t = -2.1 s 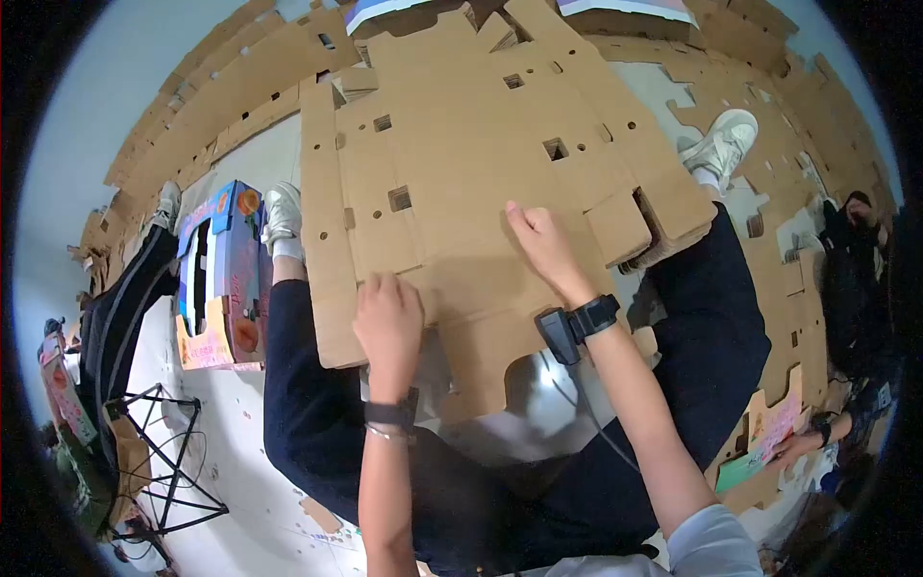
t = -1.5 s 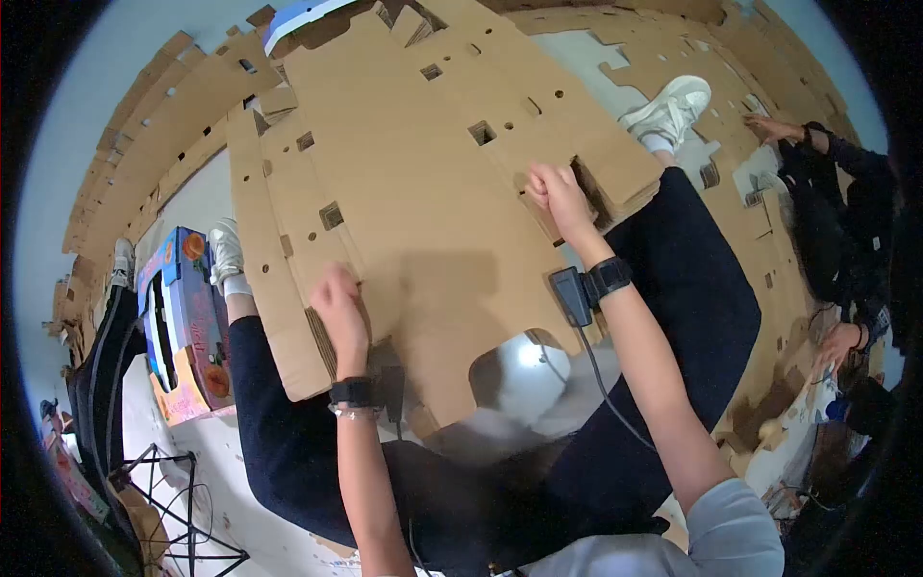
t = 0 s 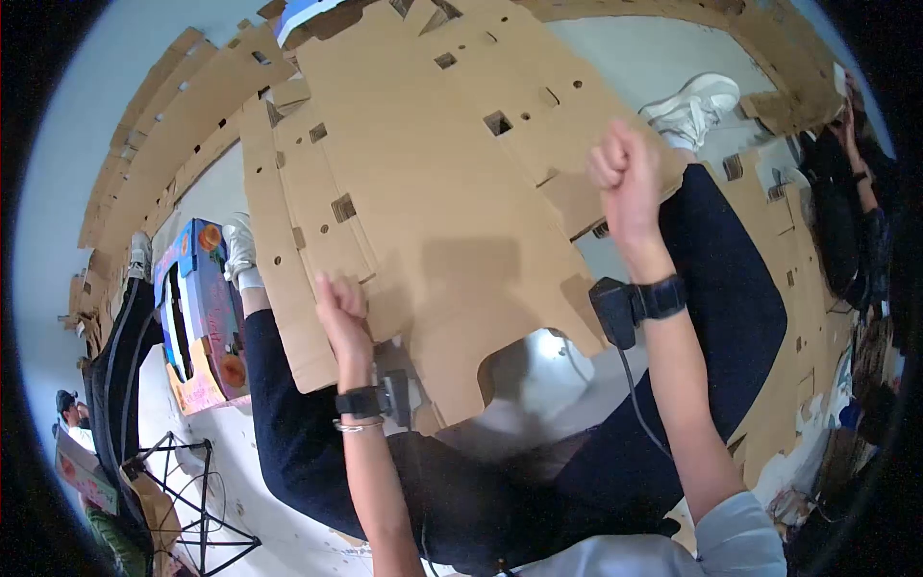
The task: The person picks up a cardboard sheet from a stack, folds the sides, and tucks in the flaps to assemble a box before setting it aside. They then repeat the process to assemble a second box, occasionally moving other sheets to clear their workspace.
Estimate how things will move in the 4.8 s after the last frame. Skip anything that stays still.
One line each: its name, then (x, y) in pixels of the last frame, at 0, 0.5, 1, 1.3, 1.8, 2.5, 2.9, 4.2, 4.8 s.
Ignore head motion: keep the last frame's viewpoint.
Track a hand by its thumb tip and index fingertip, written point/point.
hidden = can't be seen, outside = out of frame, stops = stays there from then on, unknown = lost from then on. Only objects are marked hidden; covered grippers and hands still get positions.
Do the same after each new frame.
tall stack of flat cardboard sheets: (425, 195) (433, 190) (456, 194) (456, 186) (460, 193) (461, 200) (456, 196) (432, 210) (432, 199)
left hand: (316, 273)/(338, 309) (281, 273)/(318, 319) (311, 284)/(337, 314) (312, 287)/(335, 314) (308, 286)/(331, 310) (348, 324)/(356, 313) (358, 325)/(364, 308) (354, 323)/(369, 314) (348, 298)/(373, 286)
right hand: (617, 120)/(631, 169) (566, 157)/(581, 193) (589, 135)/(603, 177) (579, 146)/(592, 182) (561, 172)/(574, 206) (624, 201)/(593, 205) (617, 205)/(587, 207) (612, 217)/(587, 214) (610, 208)/(590, 206)

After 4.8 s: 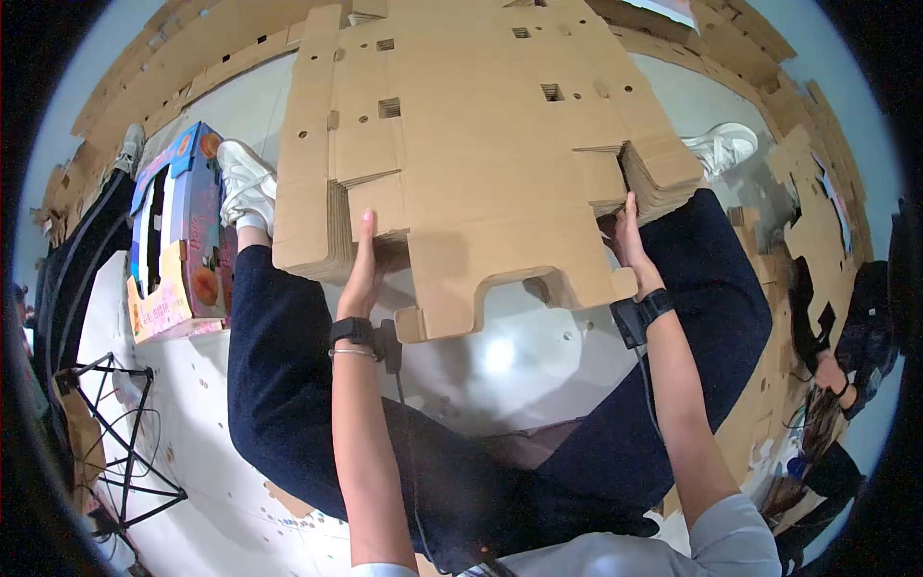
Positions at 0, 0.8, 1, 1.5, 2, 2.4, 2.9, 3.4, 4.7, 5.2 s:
tall stack of flat cardboard sheets: (473, 144) (493, 139) (496, 139) (469, 119) (474, 121) (472, 134) (455, 153) (444, 156) (457, 149) (451, 145)
left hand: (364, 217)/(385, 220) (197, 262)/(217, 243) (72, 352)/(98, 314) (414, 352)/(406, 312) (453, 326)/(450, 302) (419, 335)/(414, 307) (355, 347)/(329, 319) (324, 358)/(345, 363) (367, 306)/(394, 329) (371, 307)/(381, 333)
right hand: (633, 194)/(608, 196) (634, 283)/(613, 273) (645, 281)/(618, 278) (600, 263)/(592, 277) (592, 267)/(582, 268) (573, 296)/(559, 301) (510, 347)/(499, 344) (478, 361)/(473, 355) (624, 179)/(599, 189) (617, 190)/(598, 194)

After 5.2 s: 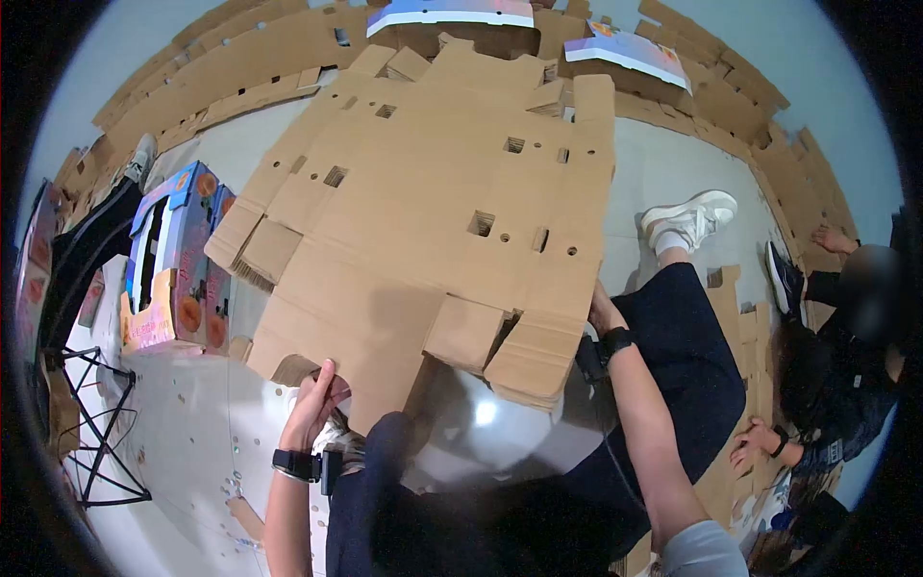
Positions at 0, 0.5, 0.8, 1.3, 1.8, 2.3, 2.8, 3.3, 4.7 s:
tall stack of flat cardboard sheets: (418, 216) (402, 225) (399, 236) (424, 230) (416, 278) (405, 246) (504, 216) stops
colorful peach-print cardboard box: (36, 267) (36, 267) (36, 267) (36, 267) (36, 267) (36, 267) (36, 267) (36, 267) (99, 314)
left hand: (326, 360)/(334, 383) (315, 341)/(316, 372) (300, 324)/(302, 355) (218, 372)/(220, 367) (293, 394)/(313, 399) (275, 319)/(295, 315) (275, 400)/(284, 373) (260, 432)/(263, 408) (145, 373)/(109, 346)
right hand: (578, 265)/(561, 267) (575, 283)/(556, 283) (572, 298)/(554, 297) (547, 333)/(524, 331) (538, 343)/(511, 340) (507, 357)/(492, 352) (395, 495)/(388, 480) (307, 513)/(305, 497) (296, 495)/(298, 483)

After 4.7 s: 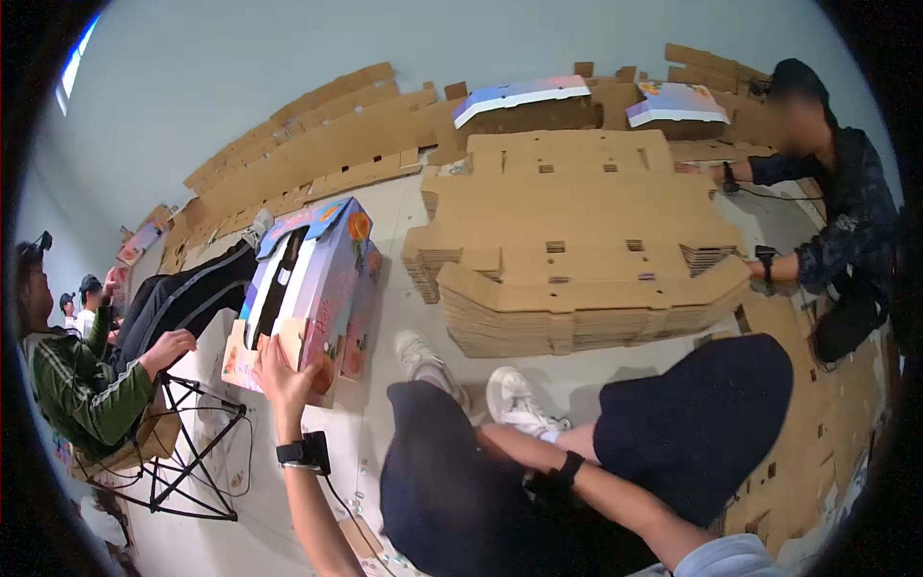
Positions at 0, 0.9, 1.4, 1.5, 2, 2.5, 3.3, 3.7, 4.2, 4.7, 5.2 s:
colorful peach-print cardboard box: (300, 296) (326, 254) (410, 284) (411, 297) (381, 311) (381, 319) (389, 309) (426, 363) (448, 363) (489, 338) (498, 341)
left hand: (315, 364)/(276, 338) (350, 358)/(299, 338) (392, 402)/(353, 355) (399, 413)/(359, 367) (378, 419)/(336, 383) (379, 410)/(344, 381) (383, 424)/(341, 386) (384, 462)/(361, 408) (420, 438)/(408, 391) (483, 420)/(463, 380) (485, 426)/(463, 379)
right hand: (475, 448)/(471, 445) (596, 361)/(575, 371) (465, 327)/(438, 289) (465, 352)/(434, 318) (678, 384)/(686, 359) (682, 358)/(691, 342) (616, 354)/(607, 338) (516, 323)/(507, 300) (543, 355)/(528, 329) (493, 392)/(490, 375) (491, 400)/(501, 387)

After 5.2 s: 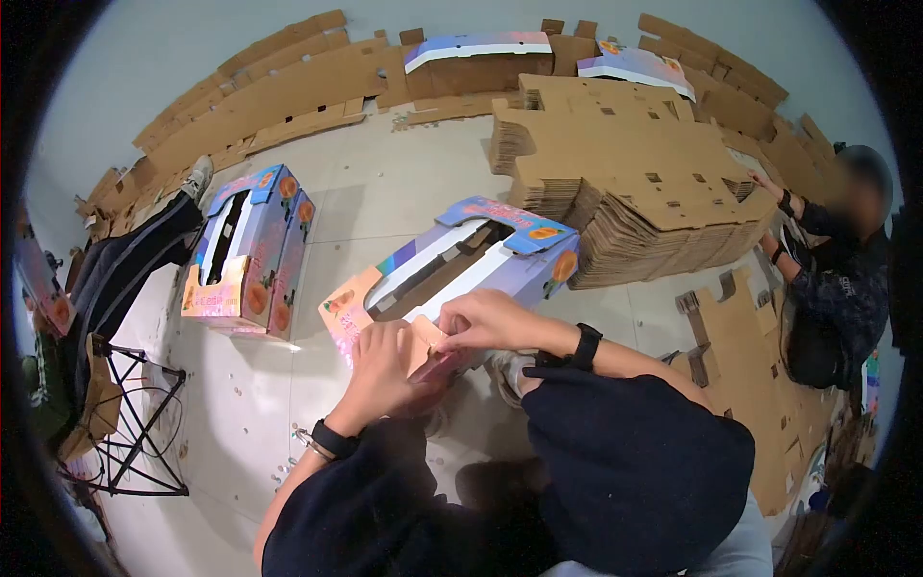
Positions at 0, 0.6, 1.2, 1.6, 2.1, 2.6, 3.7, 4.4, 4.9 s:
colorful peach-print cardboard box: (450, 286) (469, 285) (457, 286) (459, 281) (374, 207) (391, 133) (487, 247) (470, 247) (459, 255)
left hand: (438, 382)/(411, 326) (440, 383)/(417, 335) (435, 383)/(408, 327) (439, 381)/(415, 327) (367, 313)/(317, 270) (313, 283)/(287, 205) (520, 346)/(526, 286) (493, 279)/(464, 282) (454, 268)/(437, 287)
right hand: (444, 351)/(455, 336) (430, 341)/(442, 331) (451, 347)/(451, 336) (446, 303)/(456, 328) (549, 231)/(547, 256) (642, 148)/(618, 136) (559, 281)/(577, 281) (514, 315)/(515, 321) (505, 287)/(495, 280)

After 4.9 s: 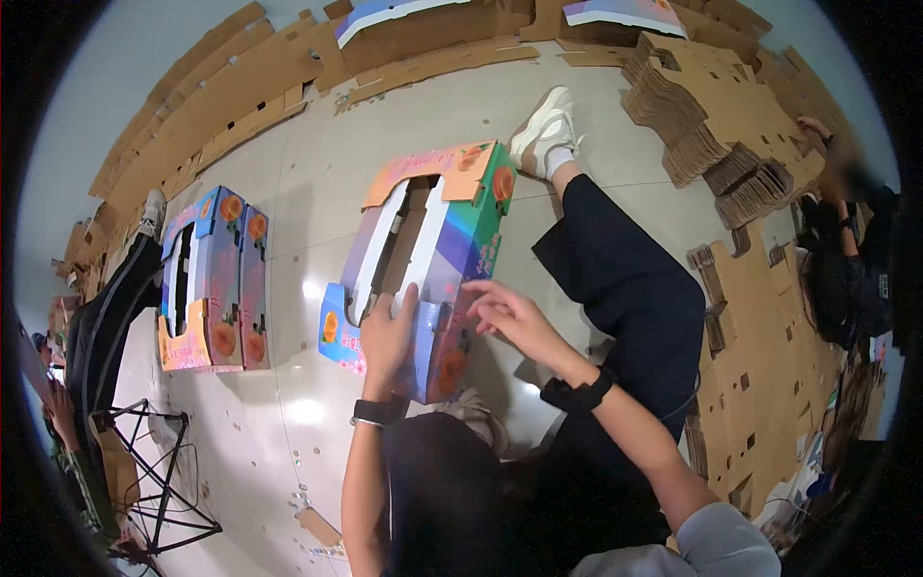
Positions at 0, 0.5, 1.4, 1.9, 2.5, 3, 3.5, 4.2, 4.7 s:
colorful peach-print cardboard box: (418, 267) (421, 271) (437, 277) (448, 257) (417, 253) (451, 121) (479, 229) (455, 231) (465, 139)
left hand: (412, 289)/(400, 309) (427, 288)/(407, 310) (470, 304)/(447, 317) (431, 308)/(414, 298) (346, 382)/(324, 369) (301, 261)/(275, 247) (403, 267)/(397, 268) (406, 314)/(385, 277) (355, 209)/(355, 191)
right hand: (478, 311)/(464, 301) (445, 307)/(465, 306) (510, 204)/(523, 204) (572, 130)/(578, 138) (641, 142)/(604, 148) (762, 67)/(717, 77) (613, 207)/(598, 218) (561, 251)/(549, 220) (636, 142)/(613, 108)

